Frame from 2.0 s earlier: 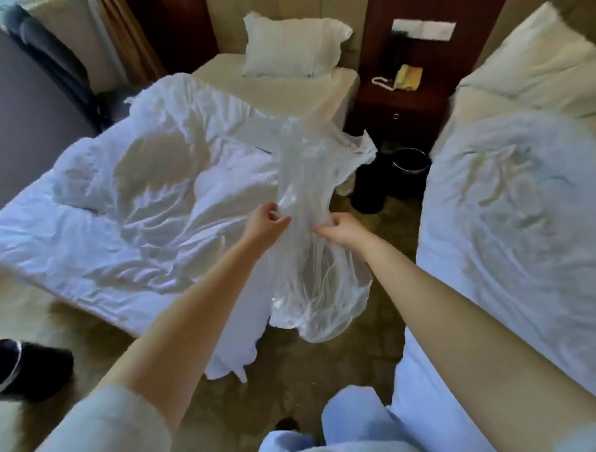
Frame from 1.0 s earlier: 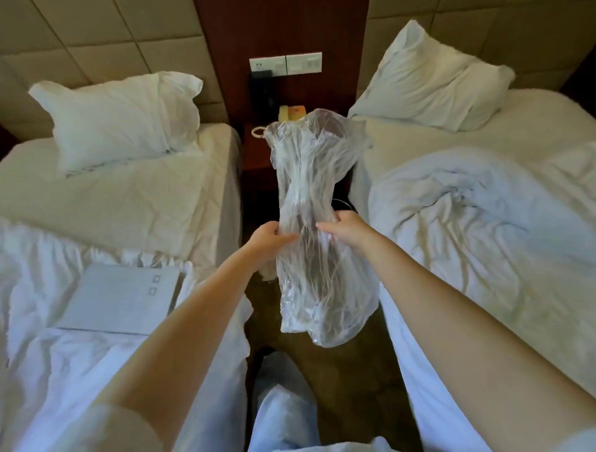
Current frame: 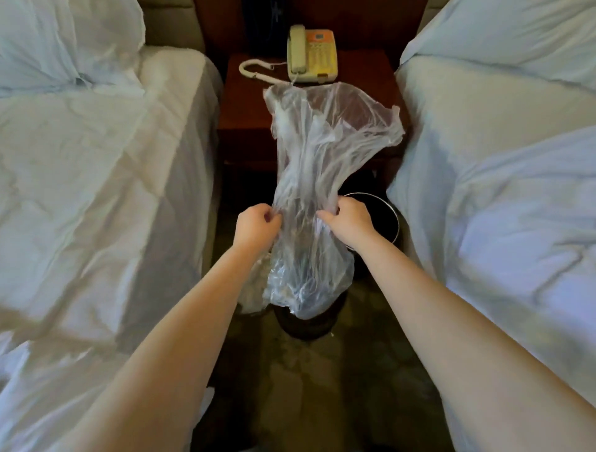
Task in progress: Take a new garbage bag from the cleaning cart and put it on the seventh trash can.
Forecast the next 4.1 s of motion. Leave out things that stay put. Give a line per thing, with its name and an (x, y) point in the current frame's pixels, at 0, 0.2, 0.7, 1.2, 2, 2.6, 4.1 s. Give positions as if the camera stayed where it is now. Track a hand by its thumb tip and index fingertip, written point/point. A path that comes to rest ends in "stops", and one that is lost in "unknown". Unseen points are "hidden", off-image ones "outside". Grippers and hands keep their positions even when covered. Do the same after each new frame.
clear plastic bin liner: (309, 200) (314, 206) (324, 238) (312, 246) (312, 259) (312, 263) (310, 272)
left hand: (278, 214)/(276, 222) (287, 226)/(287, 231) (308, 266)/(305, 265) (307, 275)/(304, 273) (305, 253)/(289, 242) (285, 247)/(280, 250) (304, 241)/(302, 259)
right hand: (318, 211)/(327, 218) (314, 228)/(323, 233) (315, 262)/(321, 253) (319, 268)/(323, 264) (325, 256)/(334, 246) (337, 249)/(348, 238) (313, 258)/(318, 260)

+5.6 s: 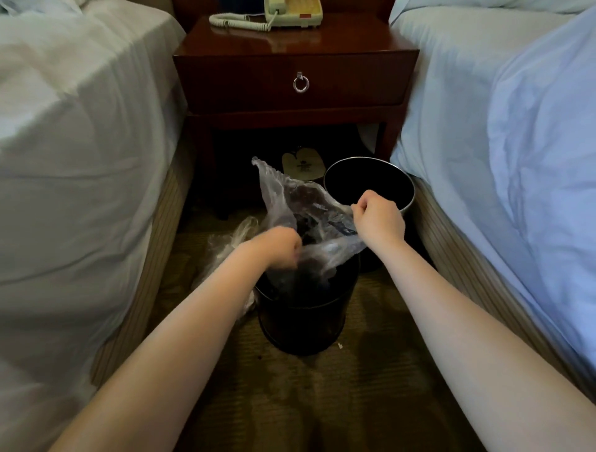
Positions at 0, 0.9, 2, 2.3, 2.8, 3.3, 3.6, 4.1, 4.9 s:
clear plastic bin liner: (315, 231) (295, 225) (309, 278) (306, 285) (301, 273) (298, 252) (304, 261) (310, 266) (304, 258)
left hand: (295, 262)/(295, 259) (262, 237)/(261, 240) (247, 331)/(258, 318) (290, 333)/(292, 315) (290, 251)/(285, 240) (285, 228)/(272, 202) (285, 231)/(269, 220) (296, 230)/(284, 210) (359, 290)/(337, 294)
right hand: (355, 200)/(359, 210) (322, 269)/(328, 268) (355, 320)/(343, 311) (325, 315)/(324, 294) (327, 252)/(326, 232) (317, 232)/(323, 201) (326, 231)/(336, 216) (348, 228)/(349, 241) (370, 271)/(371, 272)

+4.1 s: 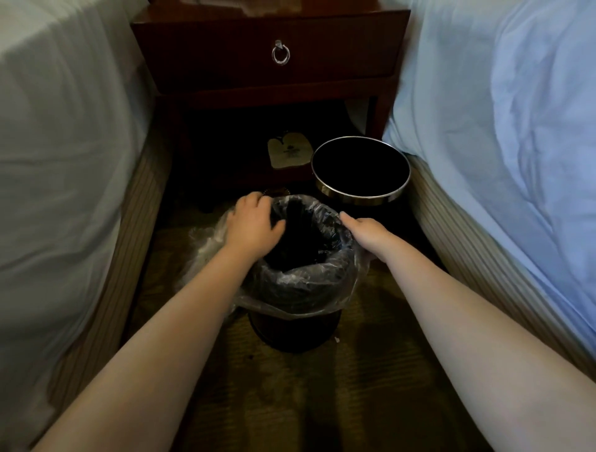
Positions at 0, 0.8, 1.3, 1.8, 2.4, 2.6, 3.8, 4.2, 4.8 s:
left hand: (283, 217)/(269, 196) (355, 280)/(331, 285) (312, 310)/(294, 288) (273, 315)/(271, 286) (223, 244)/(224, 252) (233, 247)/(242, 262) (286, 309)/(270, 306) (282, 279)/(272, 280) (269, 249)/(263, 252)
right hand: (340, 213)/(341, 227) (366, 258)/(367, 260) (327, 240)/(325, 240) (329, 305)/(337, 283) (243, 350)/(212, 313) (251, 365)/(228, 330) (322, 284)/(336, 277) (300, 243)/(304, 249) (286, 303)/(294, 308)

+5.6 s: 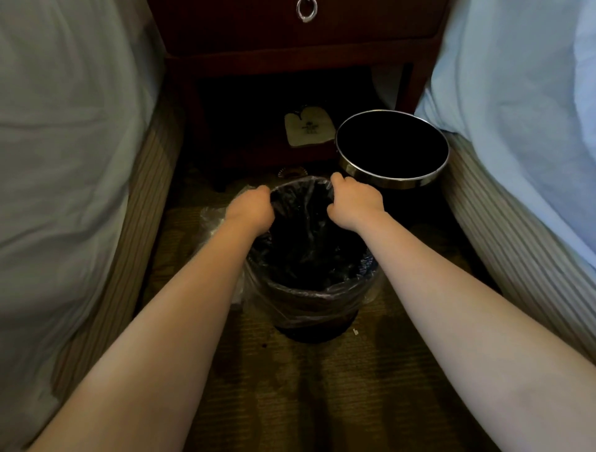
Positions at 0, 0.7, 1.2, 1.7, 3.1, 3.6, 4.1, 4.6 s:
clear plastic bin liner: (312, 247) (336, 240) (318, 237) (314, 245) (317, 252) stops
black trash can shell with chrome rim: (390, 162) (390, 162) (390, 162) (390, 162) (393, 159) (396, 158) (403, 130) outside
left hand: (269, 201)/(264, 200) (242, 203)/(248, 217) (232, 207)/(235, 222) (281, 277)/(275, 270) (353, 160)/(329, 139) (355, 159)/(341, 147) (346, 135)/(331, 101) outside
right hand: (332, 202)/(336, 178) (250, 235)/(271, 251) (248, 265)/(268, 286) (339, 271)/(349, 271) (422, 175)/(454, 165) (428, 183)/(448, 165) (442, 173)/(471, 142) outside

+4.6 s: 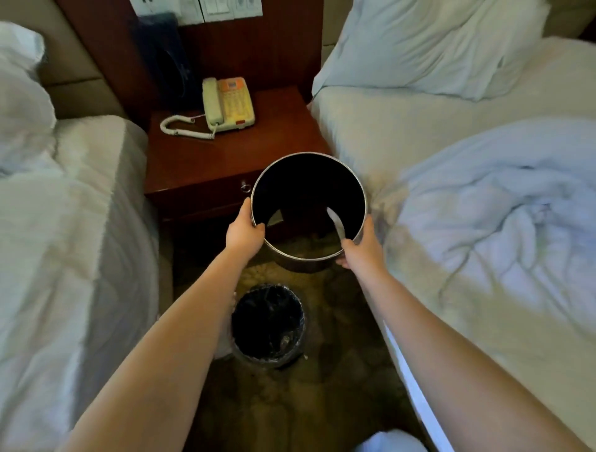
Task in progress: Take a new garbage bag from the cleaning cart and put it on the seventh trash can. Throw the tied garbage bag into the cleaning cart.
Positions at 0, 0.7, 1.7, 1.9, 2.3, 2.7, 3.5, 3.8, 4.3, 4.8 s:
black trash can shell with chrome rim: (308, 211) (243, 231) (256, 292) (260, 298) (264, 311) (269, 319) (276, 327) stops
tied whitish garbage bag: (224, 337) (224, 337) (224, 337) (224, 337) (224, 337) (224, 337) (224, 337) (229, 325) (225, 318) (214, 253)
left hand: (260, 225)/(252, 196) (157, 225)/(166, 192) (204, 294)/(205, 266) (208, 302)/(210, 278) (225, 316)/(222, 300) (240, 325)/(233, 316) (200, 310)/(198, 309) (207, 314)/(205, 316) (206, 309)/(199, 297) (172, 233)/(175, 221)
right hand: (344, 240)/(366, 212) (313, 252)/(324, 227) (289, 304)/(302, 283) (293, 310)/(306, 288) (295, 320)/(307, 300) (295, 330)/(304, 318) (228, 291)/(226, 286) (215, 301)/(207, 292) (205, 300)/(206, 297) (201, 224)/(199, 203)

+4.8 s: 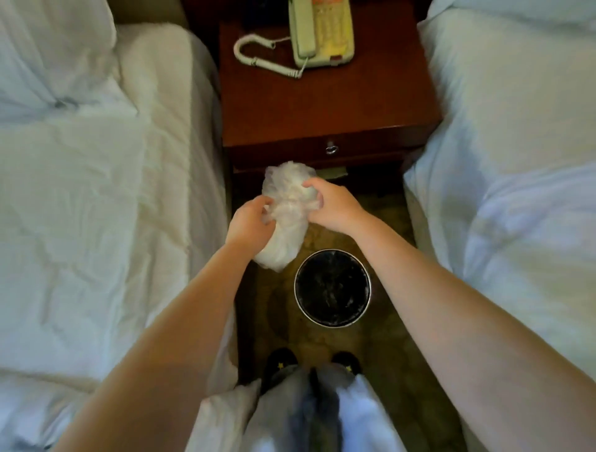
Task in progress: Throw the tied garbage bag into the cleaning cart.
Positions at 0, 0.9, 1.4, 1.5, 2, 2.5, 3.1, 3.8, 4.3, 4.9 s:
left hand: (272, 216)/(272, 198) outside unknown

